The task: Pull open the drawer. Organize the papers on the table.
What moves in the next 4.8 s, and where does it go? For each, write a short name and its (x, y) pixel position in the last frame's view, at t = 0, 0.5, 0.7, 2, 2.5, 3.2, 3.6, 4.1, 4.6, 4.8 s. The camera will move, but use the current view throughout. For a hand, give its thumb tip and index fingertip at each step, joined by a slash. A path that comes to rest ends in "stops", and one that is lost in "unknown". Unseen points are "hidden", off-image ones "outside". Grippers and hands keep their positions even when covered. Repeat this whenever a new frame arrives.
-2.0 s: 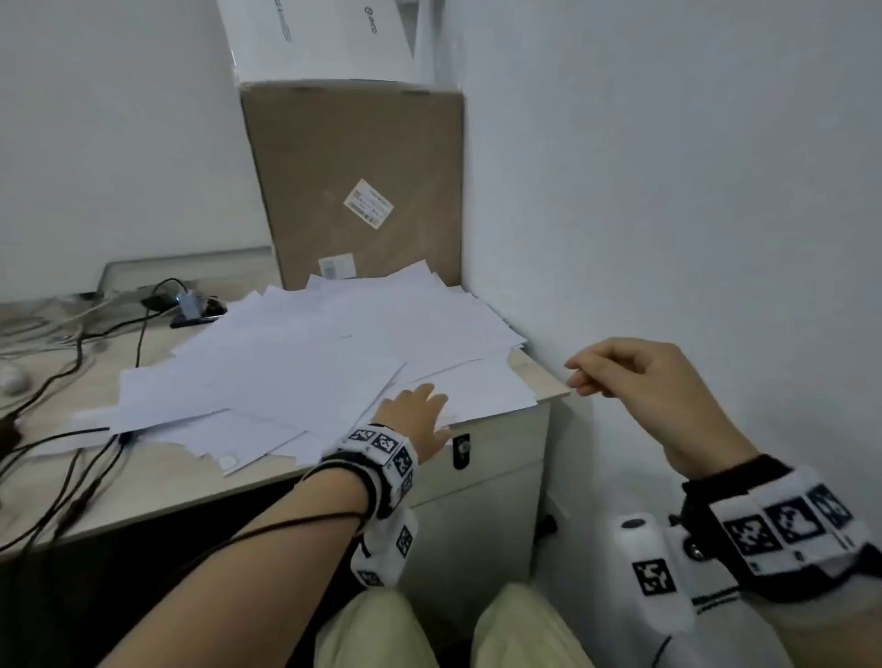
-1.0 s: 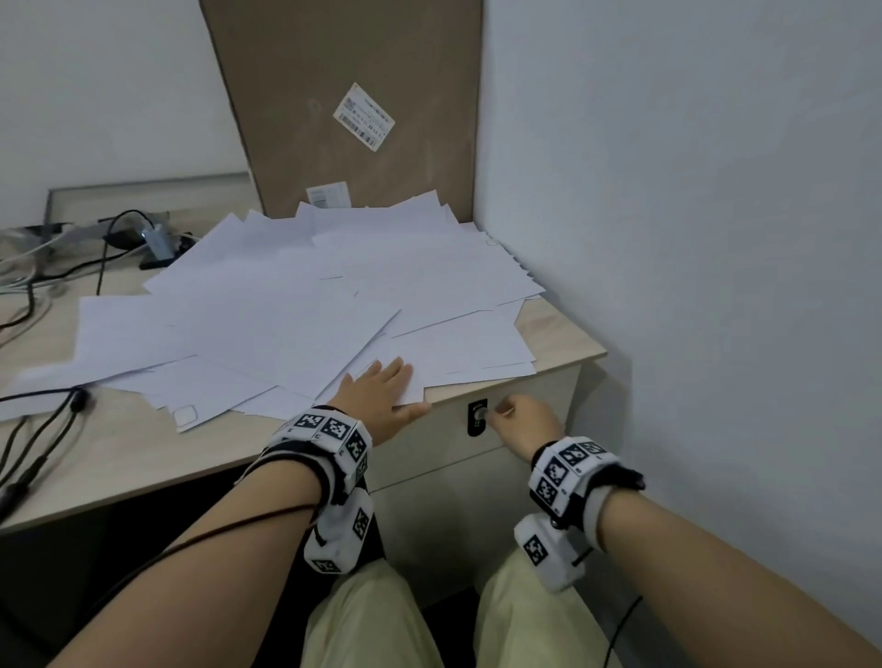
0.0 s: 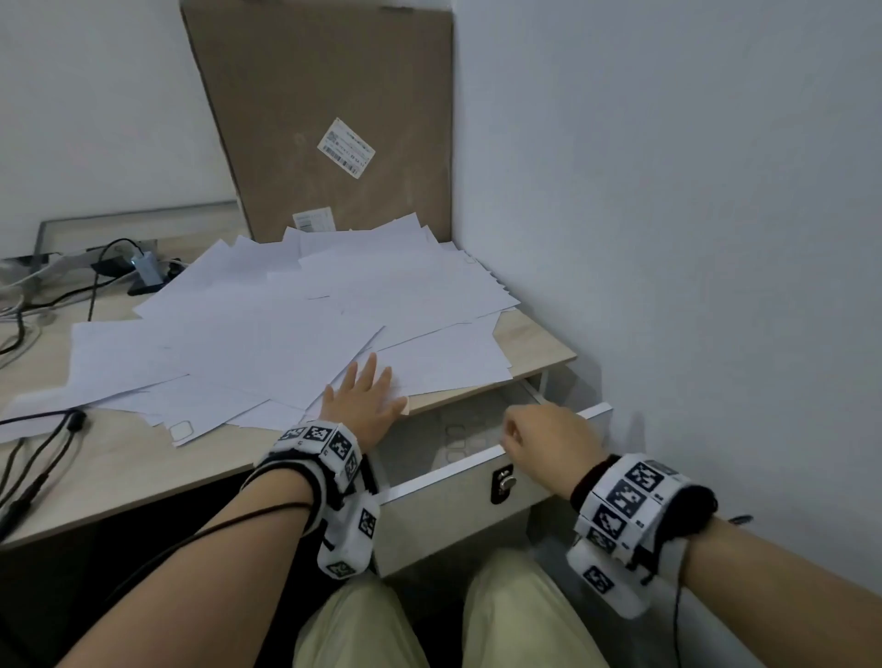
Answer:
white desk drawer with lock: (475, 475) (478, 514) (504, 564) (462, 444) stops
stack of white paper sheets: (283, 351) (283, 351) (283, 351) (308, 338) (335, 343) (344, 305) (342, 307) (304, 289) (378, 278) (387, 268)
left hand: (401, 399)/(388, 368) (391, 401)/(388, 384) (408, 400)/(407, 382) (319, 352)/(284, 351) (281, 346)/(253, 342) (320, 339)/(323, 344) (299, 339)/(301, 348) (277, 340)/(267, 345) (327, 295)/(315, 301) (346, 292)/(335, 298)
right hand: (499, 429)/(509, 437) (500, 473)/(530, 483) (531, 530)/(547, 544) (443, 336)/(458, 309) (435, 340)/(444, 321) (416, 359)/(419, 342) (451, 335)/(443, 335) (473, 301)/(478, 299) (475, 284)/(497, 274) (476, 286)/(496, 279)

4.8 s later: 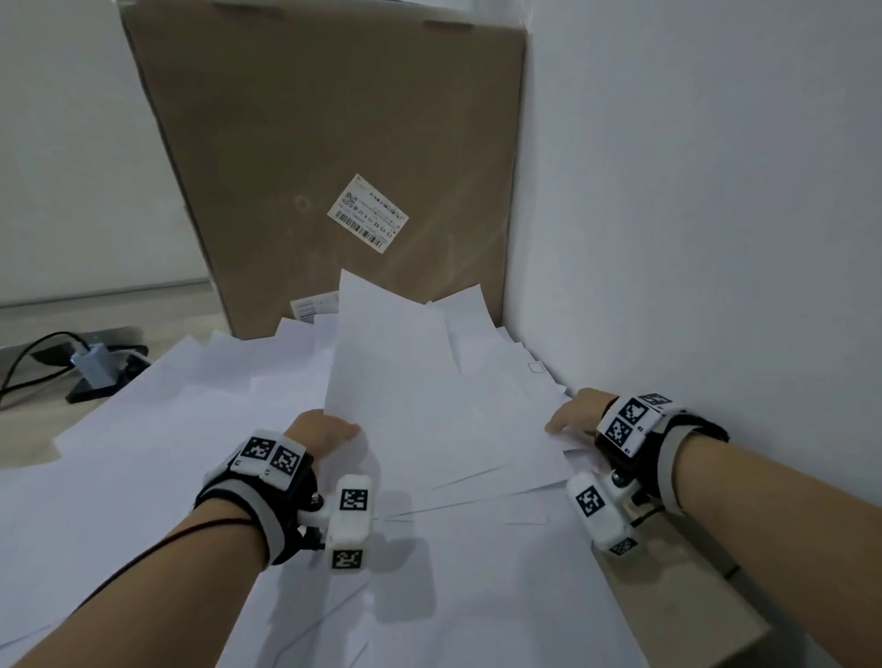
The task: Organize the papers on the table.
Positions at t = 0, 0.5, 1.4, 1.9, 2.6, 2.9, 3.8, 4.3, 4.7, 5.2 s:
stack of white paper sheets: (420, 402) (418, 410) (331, 475) (317, 472) (297, 460) (297, 490) (356, 520) (336, 515) (331, 499) (336, 529)
left hand: (357, 428)/(342, 428) (365, 452)/(360, 457) (263, 531)/(255, 539) (244, 524)/(236, 520) (233, 525)/(224, 526) (212, 553)/(221, 542) (238, 541)/(252, 556) (233, 564)/(246, 555) (219, 553)/(231, 538) (210, 577)/(227, 562)
right hand: (553, 423)/(578, 404) (561, 427)/(569, 427) (570, 471)/(580, 465) (507, 412)/(517, 404) (601, 342)/(604, 355) (598, 336)/(602, 339) (486, 421)/(499, 427) (448, 432)/(458, 449) (465, 447)/(497, 432) (489, 471)/(497, 475)

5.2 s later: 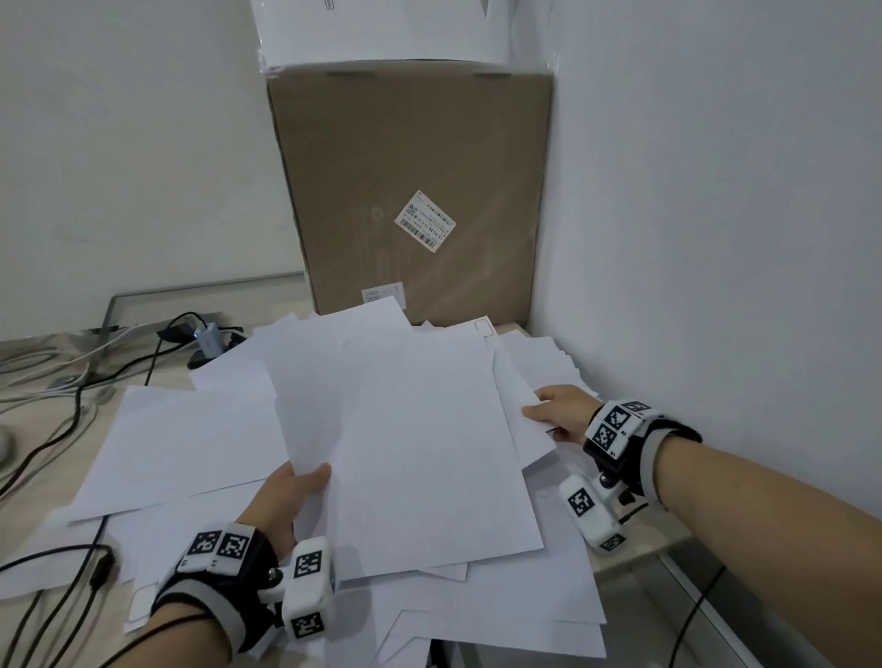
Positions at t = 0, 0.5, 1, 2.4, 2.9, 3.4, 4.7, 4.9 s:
stack of white paper sheets: (411, 448) (422, 444) (419, 456) (402, 334) (418, 328) (424, 333) (440, 419) (443, 434)
left hand: (328, 472)/(335, 467) (377, 479)/(354, 482) (360, 470)/(356, 477) (360, 416)/(362, 398) (361, 332)/(349, 315) (370, 336)/(361, 316) (369, 453)/(363, 457) (357, 428)/(356, 457)
right hand: (523, 413)/(528, 416) (542, 357)/(548, 370) (530, 325)/(514, 316) (495, 362)/(500, 355) (487, 360)/(491, 355) (484, 346)/(497, 345) (517, 314)/(496, 300) (506, 411)/(465, 407)

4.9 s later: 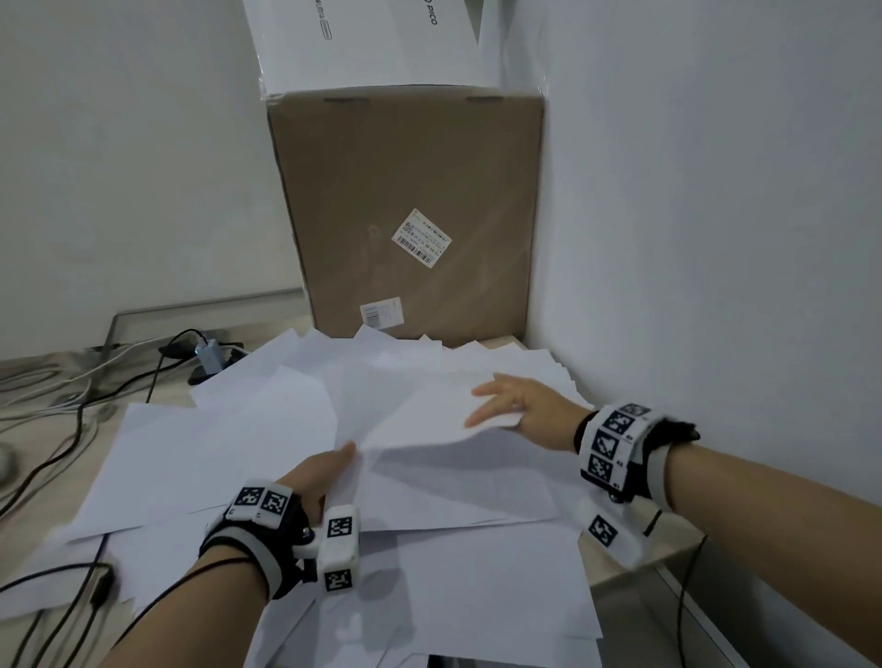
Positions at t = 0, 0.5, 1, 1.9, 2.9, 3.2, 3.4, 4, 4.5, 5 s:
stack of white paper sheets: (441, 448) (428, 425) (433, 343) (446, 371) (431, 357) (420, 373) (416, 360) (427, 406) (427, 423) (426, 420)
left hand: (356, 443)/(356, 471) (365, 469)/(363, 460) (375, 424)/(381, 406) (399, 357)/(393, 343) (394, 325)/(388, 317) (401, 407)/(393, 392) (395, 400)/(385, 391) (393, 452)/(392, 456) (396, 457)/(392, 473) (395, 459)/(391, 475)
right hand: (502, 425)/(462, 421) (513, 434)/(512, 406) (513, 358)/(513, 349) (502, 346)/(516, 346) (484, 323)/(486, 332) (460, 411)/(465, 385) (465, 399)/(468, 379) (565, 404)/(568, 406) (558, 408)/(567, 406) (517, 409)/(540, 400)

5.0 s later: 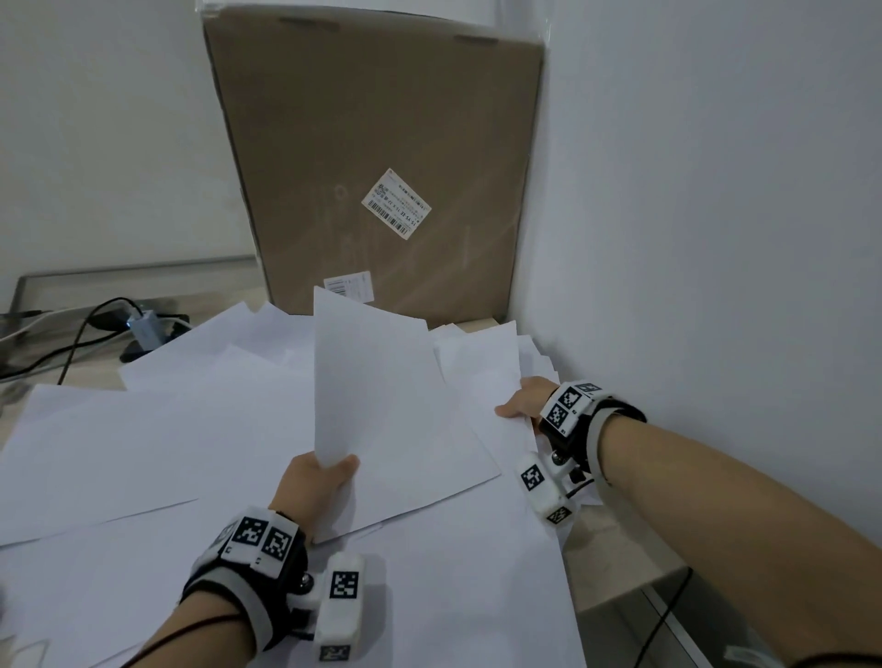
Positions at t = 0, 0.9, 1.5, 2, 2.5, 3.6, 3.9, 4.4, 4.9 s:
stack of white paper sheets: (393, 416) (382, 436) (362, 466) (352, 446) (321, 450) (336, 491) (340, 506) (389, 475) (366, 488)
left hand: (355, 460)/(349, 478) (346, 470)/(353, 470) (304, 467)/(326, 482) (282, 516)/(288, 501) (272, 516)/(276, 506) (268, 534)/(275, 522) (266, 533)/(280, 526) (274, 519)/(285, 511) (296, 520)/(297, 510)
right hand: (496, 404)/(521, 393) (534, 267)/(524, 262) (517, 449)/(464, 450) (558, 402)/(521, 380) (622, 267)/(606, 261) (508, 259)/(500, 264) (503, 369)/(493, 360) (513, 376)/(501, 374) (482, 403)/(471, 396)

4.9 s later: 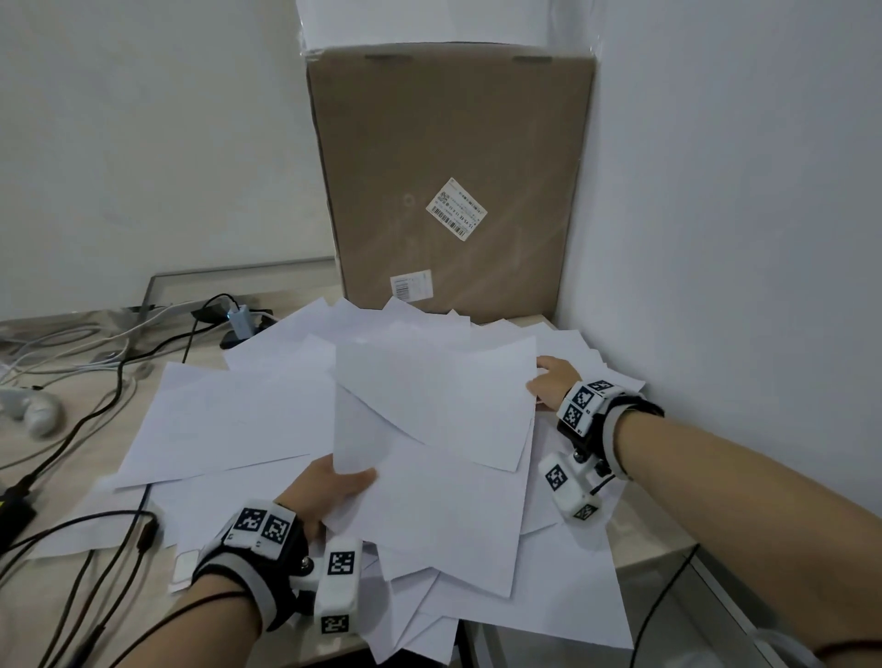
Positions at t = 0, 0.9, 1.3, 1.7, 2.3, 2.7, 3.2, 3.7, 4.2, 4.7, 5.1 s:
stack of white paper sheets: (434, 455) (413, 439) (421, 399) (429, 323) (435, 350) (428, 356) (426, 359) (445, 380) (471, 408) (467, 417) (461, 418)
left hand: (381, 473)/(377, 469) (370, 457)/(372, 461) (362, 450)/(372, 446) (391, 364)/(384, 340) (393, 277)/(390, 264) (402, 363)/(395, 340) (408, 402)/(401, 384) (413, 408)/(407, 411) (440, 425)/(431, 436) (436, 428)/(429, 439) (430, 438)/(419, 451)
right hand: (535, 386)/(525, 380) (503, 487)/(503, 484) (503, 413)/(516, 410) (504, 355)/(501, 338) (493, 301)/(518, 274) (472, 379)/(470, 368) (467, 421)/(464, 406) (523, 372)/(529, 398) (591, 401)/(616, 388) (596, 373)/(649, 338) (583, 415)/(628, 391)

